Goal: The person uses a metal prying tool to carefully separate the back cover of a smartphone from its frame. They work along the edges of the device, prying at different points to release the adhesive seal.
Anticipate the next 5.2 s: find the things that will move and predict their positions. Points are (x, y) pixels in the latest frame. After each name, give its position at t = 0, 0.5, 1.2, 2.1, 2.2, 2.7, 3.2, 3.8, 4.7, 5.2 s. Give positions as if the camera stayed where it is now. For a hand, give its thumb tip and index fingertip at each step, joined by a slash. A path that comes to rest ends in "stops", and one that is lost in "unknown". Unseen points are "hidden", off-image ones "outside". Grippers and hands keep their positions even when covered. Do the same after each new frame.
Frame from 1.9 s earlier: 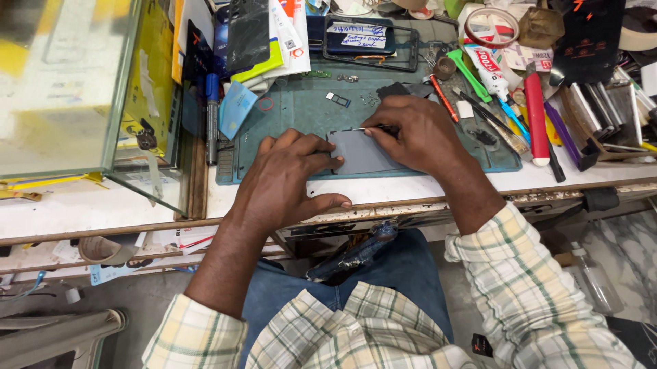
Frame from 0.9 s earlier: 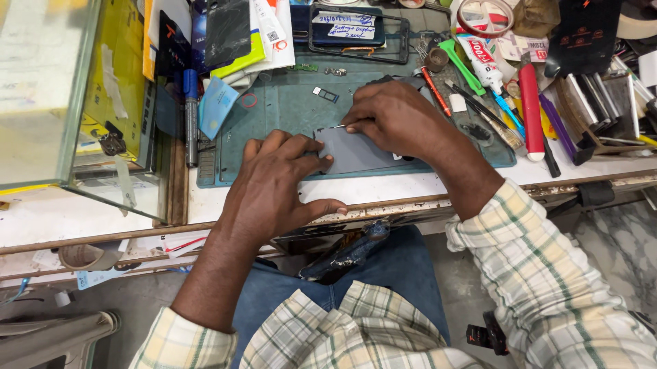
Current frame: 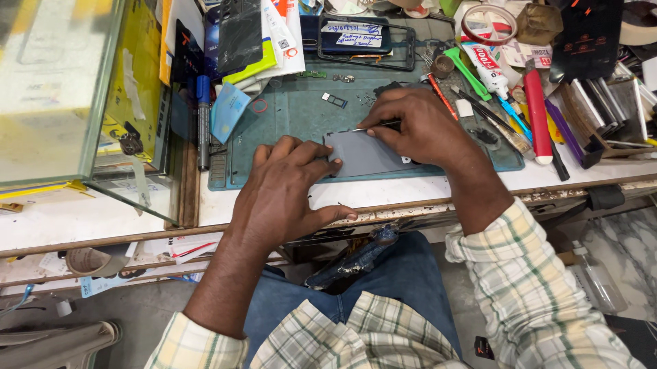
grey phone back cover: (376, 153) (374, 152) (374, 153) (373, 156) (362, 149) (354, 137) (354, 146) (372, 153) stops
thin metal prying tool: (370, 127) (365, 127) (359, 126) (356, 129) (350, 141) (334, 160) (367, 134) (359, 128) (354, 131) (350, 133)
left hand: (347, 220)/(334, 168) (350, 219)/(334, 168) (353, 220)/(334, 167) (344, 199)/(333, 159) (332, 178)/(318, 154) (315, 174)/(312, 169) (293, 157)/(290, 150) (317, 171)/(316, 156) (340, 193)/(324, 162) (340, 197)/(325, 164)
right hand: (369, 136)/(364, 125) (369, 133)/(362, 127) (362, 132)/(355, 125) (354, 140)/(345, 129) (350, 153)/(338, 139) (337, 171)/(329, 159) (353, 144)/(359, 133) (360, 135)/(352, 123) (356, 135)/(355, 128) (354, 136)/(351, 131)

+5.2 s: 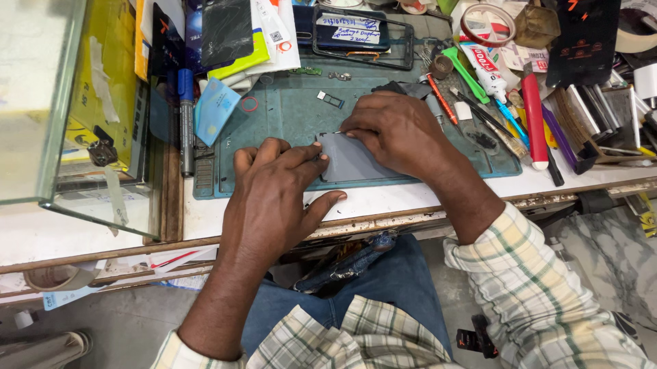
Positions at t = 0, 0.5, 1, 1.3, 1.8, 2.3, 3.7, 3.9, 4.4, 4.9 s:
thin metal prying tool: (347, 131) (345, 129) (346, 124) (347, 119) (351, 127) (334, 124) (313, 145) (317, 141) (347, 118) (349, 123)
left hand: (339, 199)/(322, 164) (340, 196)/(323, 163) (339, 195)/(322, 164) (339, 194)/(322, 163) (336, 192)/(323, 163) (334, 195)/(320, 165) (291, 152)/(279, 156) (285, 153)/(279, 155) (314, 166)/(299, 142) (340, 185)/(326, 157)
right hand: (351, 135)/(348, 129) (346, 132)/(344, 128) (346, 127)/(347, 120) (348, 123)/(348, 115) (340, 136)/(343, 127) (344, 131)/(338, 122) (300, 163)/(299, 140) (312, 163)/(313, 141) (353, 126)/(342, 114) (356, 131)/(350, 121)

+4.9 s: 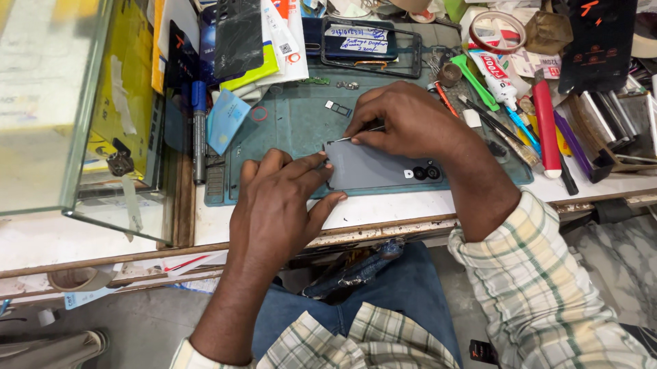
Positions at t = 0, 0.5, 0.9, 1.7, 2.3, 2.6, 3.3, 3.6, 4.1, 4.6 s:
right hand: (358, 145)/(352, 135) (354, 144)/(347, 137) (350, 146)/(344, 136) (354, 146)/(349, 137) (350, 144)/(344, 136) (349, 147)/(341, 135) stops

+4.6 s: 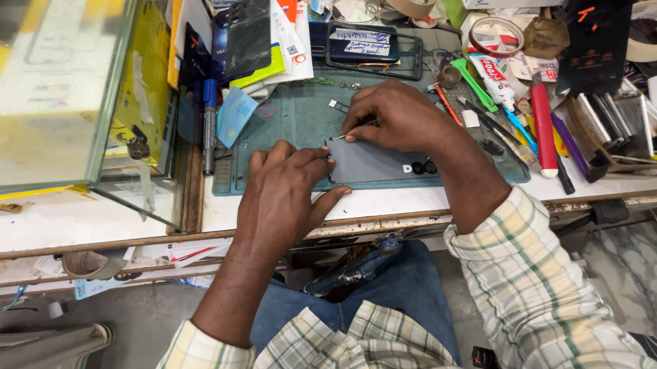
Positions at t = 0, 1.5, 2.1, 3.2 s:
thin metal prying tool: (347, 135) (340, 136) (333, 142) (359, 88)
left hand: (345, 192)/(329, 168) (343, 193)/(328, 168) (319, 170)/(304, 156) (311, 171)/(301, 163)
right hand: (349, 141)/(345, 132) (340, 142)/(339, 134) (334, 151)/(330, 140) (353, 86)/(349, 67)

